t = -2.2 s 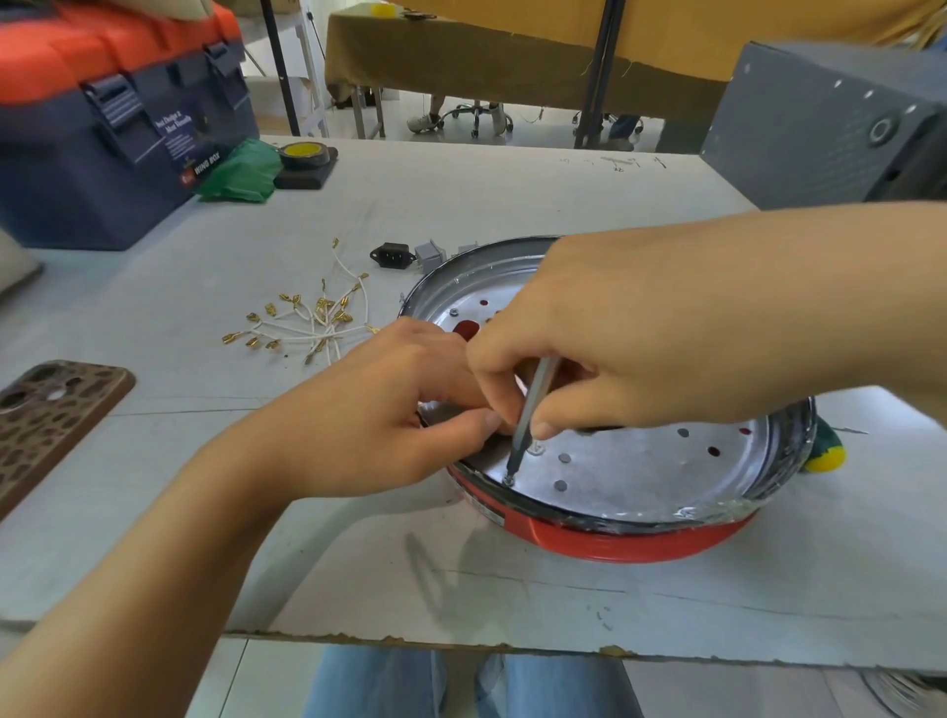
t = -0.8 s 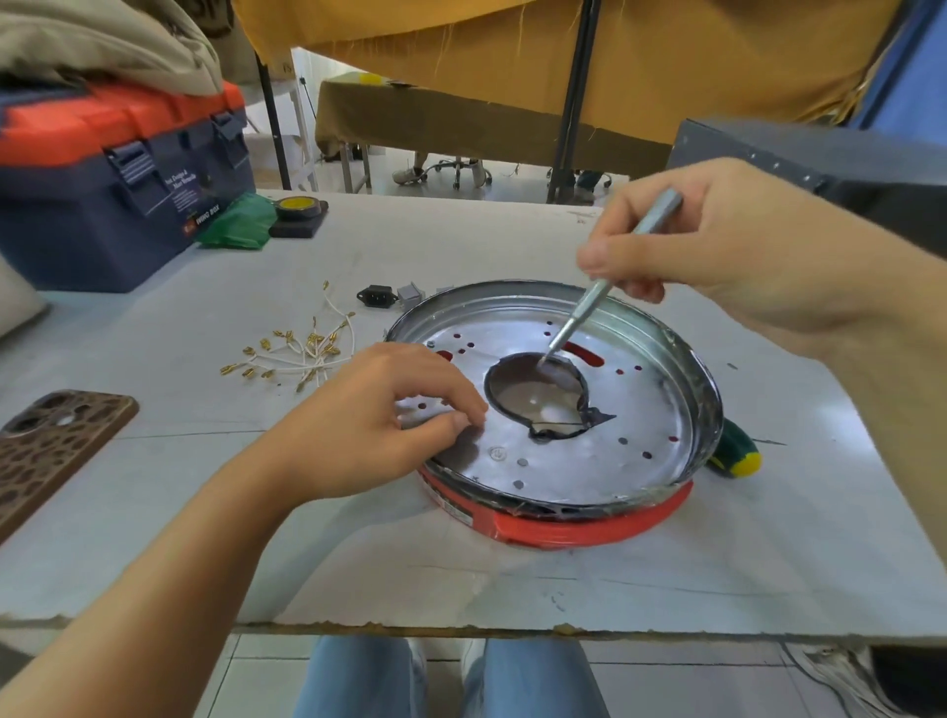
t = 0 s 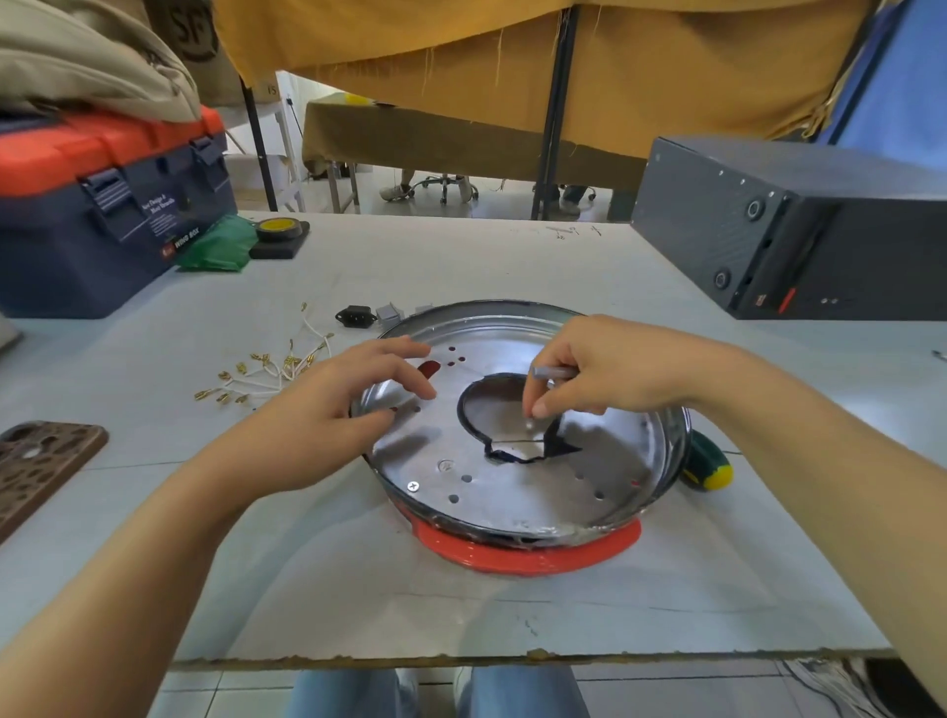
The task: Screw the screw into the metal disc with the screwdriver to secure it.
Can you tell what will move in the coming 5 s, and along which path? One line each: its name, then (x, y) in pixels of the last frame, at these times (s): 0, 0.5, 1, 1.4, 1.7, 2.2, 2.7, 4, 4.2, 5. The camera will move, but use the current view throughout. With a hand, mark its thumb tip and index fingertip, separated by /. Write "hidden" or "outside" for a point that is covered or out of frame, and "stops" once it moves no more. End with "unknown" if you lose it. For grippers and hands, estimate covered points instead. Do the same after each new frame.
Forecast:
round metal disc with red base: (525, 426) (525, 432) (533, 431) (540, 422) (539, 427) (549, 435) (547, 417) (521, 422) (523, 421) (531, 425)
slim silver screwdriver: (547, 379) (547, 399) (545, 405) (529, 397) (518, 405) (513, 406) (506, 390) (470, 382) (478, 390) (483, 393)
small silver screw: hidden hidden hidden hidden hidden hidden (364, 355) (406, 405) (416, 417) (408, 463)
left hand: (387, 405)/(438, 396) (382, 389)/(429, 393) (382, 357)/(395, 332) (384, 366)/(380, 330) (390, 379)/(387, 334) (368, 347)/(391, 346) (348, 353)/(363, 341) (424, 375)/(432, 383) (427, 409)/(432, 412) (412, 453)/(422, 456)
right hand: (525, 412)/(526, 420) (522, 446)/(544, 449) (524, 450)/(545, 451) (507, 440)/(534, 444) (490, 441)/(512, 448) (482, 447)/(513, 452) (480, 424)/(506, 430) (449, 410)/(474, 425) (450, 415)/(494, 424) (450, 418)/(484, 432)

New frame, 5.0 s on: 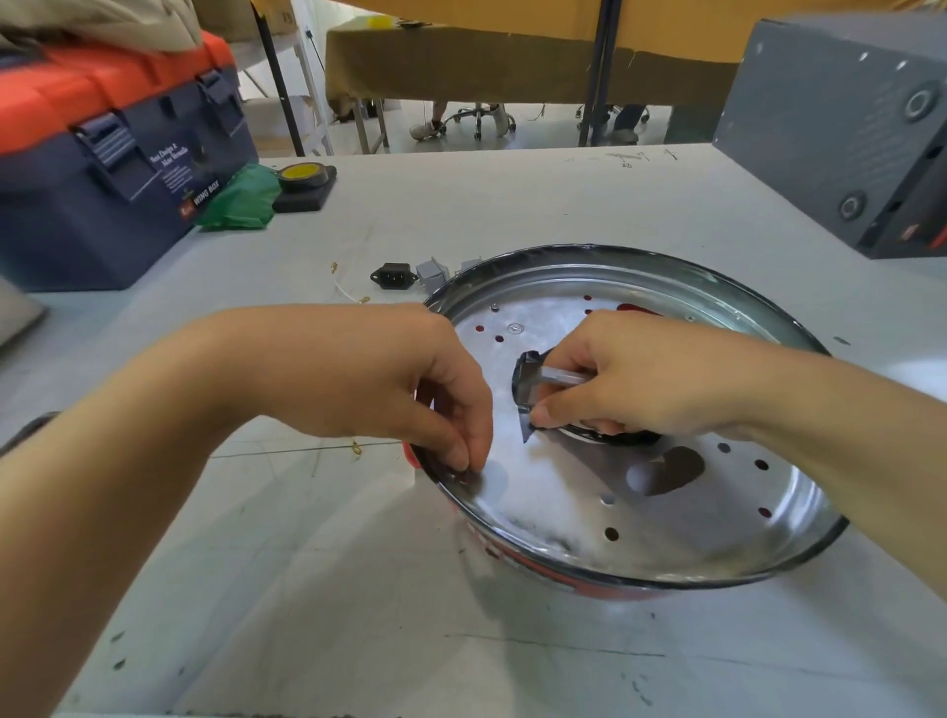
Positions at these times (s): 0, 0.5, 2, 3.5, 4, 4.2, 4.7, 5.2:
round metal disc with red base: (624, 419) (624, 420) (635, 429) (636, 437) stops
slim silver screwdriver: (559, 376) (559, 376) (566, 384) (568, 387) (568, 388) (568, 388) (566, 387) (611, 326)
small silver screw: (471, 474) (470, 477) (467, 469) (476, 504) (480, 506) (480, 505) stops
left hand: (475, 461)/(488, 466) (471, 471)/(486, 470) (467, 459)/(476, 463) (486, 495)/(487, 503) (491, 500)/(493, 506) (491, 502)/(500, 504) (492, 507)/(494, 495) (474, 497)/(494, 492)
right hand: (518, 409)/(560, 425) (517, 409)/(548, 424) (526, 419)/(590, 431) (523, 422)/(586, 442) (523, 421)/(572, 438) (523, 420)/(575, 440) (523, 425)/(579, 442) (539, 249)/(556, 360)

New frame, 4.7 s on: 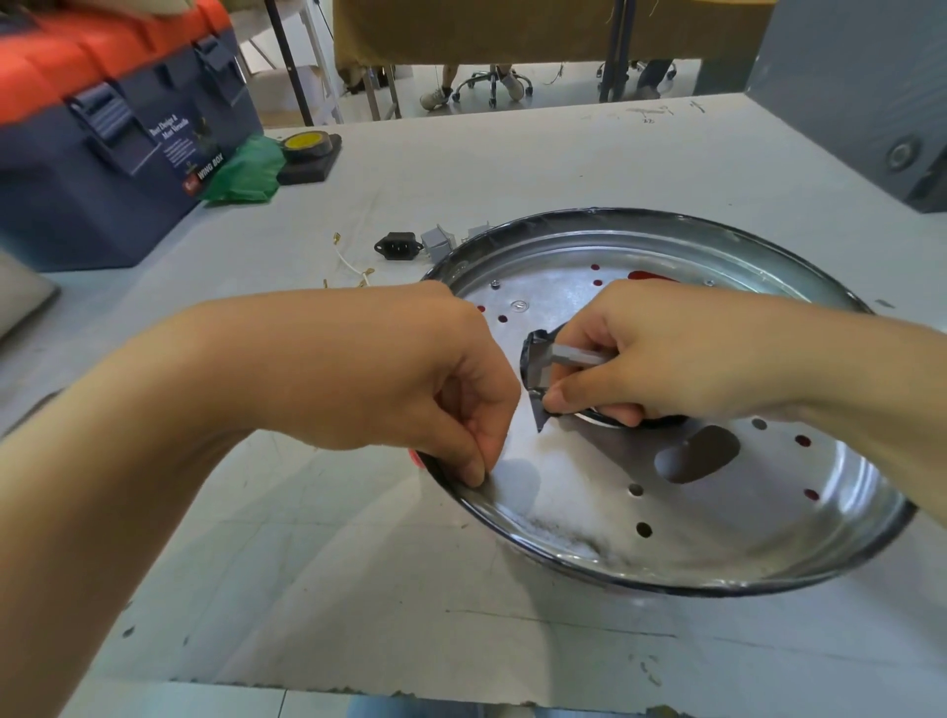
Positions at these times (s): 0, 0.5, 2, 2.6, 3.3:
slim silver screwdriver: (574, 355) (621, 285) (503, 384) (490, 383) (482, 388)
small silver screw: (479, 476) (478, 472) (470, 480) (459, 488) (457, 482)
left hand: (493, 481)/(495, 469) (474, 471)/(495, 466) (485, 470)/(496, 444) (463, 412)/(498, 428) (439, 396)/(472, 427)
right hand: (528, 396)/(588, 413) (540, 200)/(560, 323) (436, 360)/(474, 413) (449, 397)/(467, 404) (438, 422)/(474, 414)

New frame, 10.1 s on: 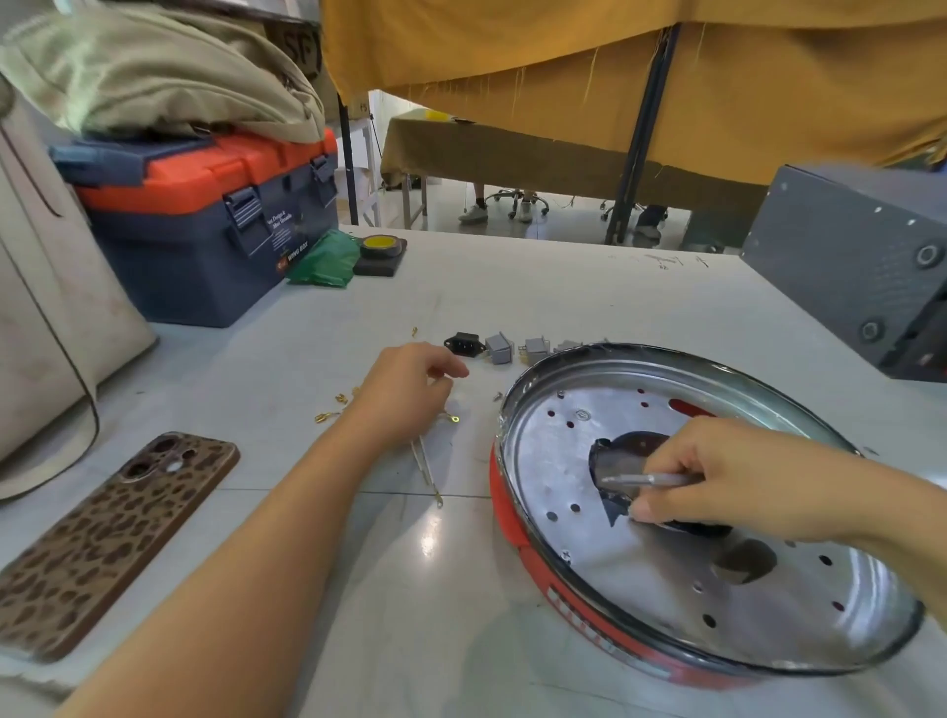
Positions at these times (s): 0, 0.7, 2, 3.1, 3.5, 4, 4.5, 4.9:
round metal disc with red base: (698, 506) (711, 498) (633, 477) (618, 470) stops
slim silver screwdriver: (651, 480) (656, 465) (628, 453) (607, 448) (613, 451) (616, 454) (620, 455) (612, 453)
small silver screw: (499, 395) hidden hidden (612, 553) (625, 576) (635, 584) hidden hidden
left hand: (438, 372)/(466, 366) (481, 393)/(502, 389) (524, 371)/(530, 371) (622, 561)/(630, 558) (627, 576)/(638, 576) (641, 581)/(645, 586) (639, 587)/(648, 600) (649, 589)/(651, 595)
right hand: (622, 509)/(707, 509) (638, 490)/(696, 530) (603, 492)/(663, 508) (590, 475)/(668, 491) (589, 477)/(668, 492) (589, 478)/(655, 501) (586, 476)/(657, 508) (583, 479)/(622, 498)

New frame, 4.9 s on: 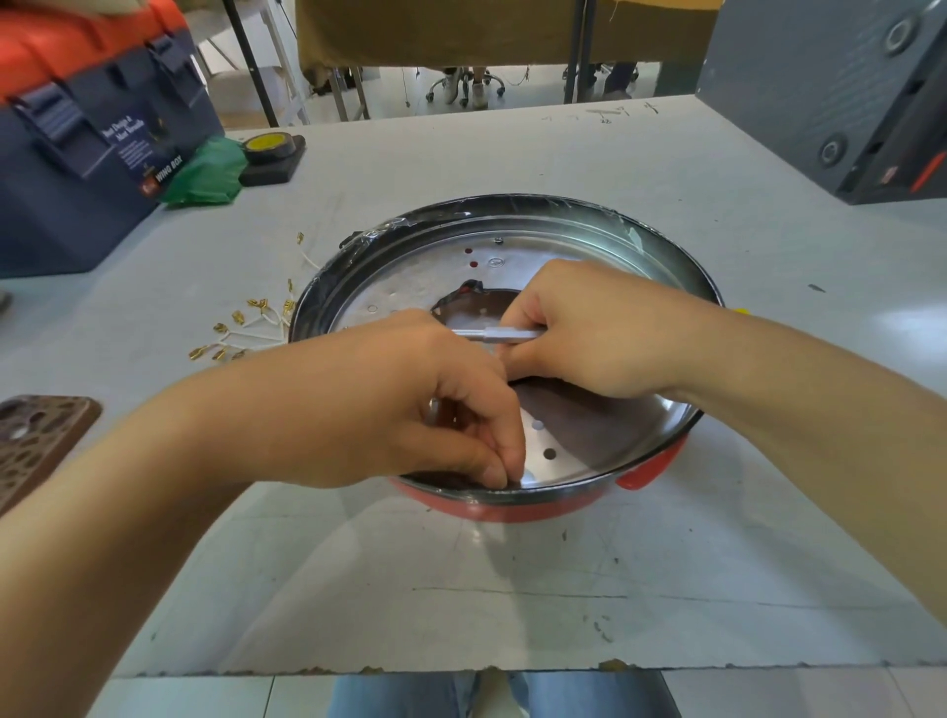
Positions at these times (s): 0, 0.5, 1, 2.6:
slim silver screwdriver: (499, 335) (498, 337) (538, 261) (528, 378)
left hand: (518, 480)/(526, 485) (510, 480)/(525, 485) (507, 477)/(532, 469) (506, 475)/(509, 474)
right hand: (467, 370)/(516, 384) (476, 373)/(509, 382) (522, 274)/(503, 283) (514, 396)/(504, 392)

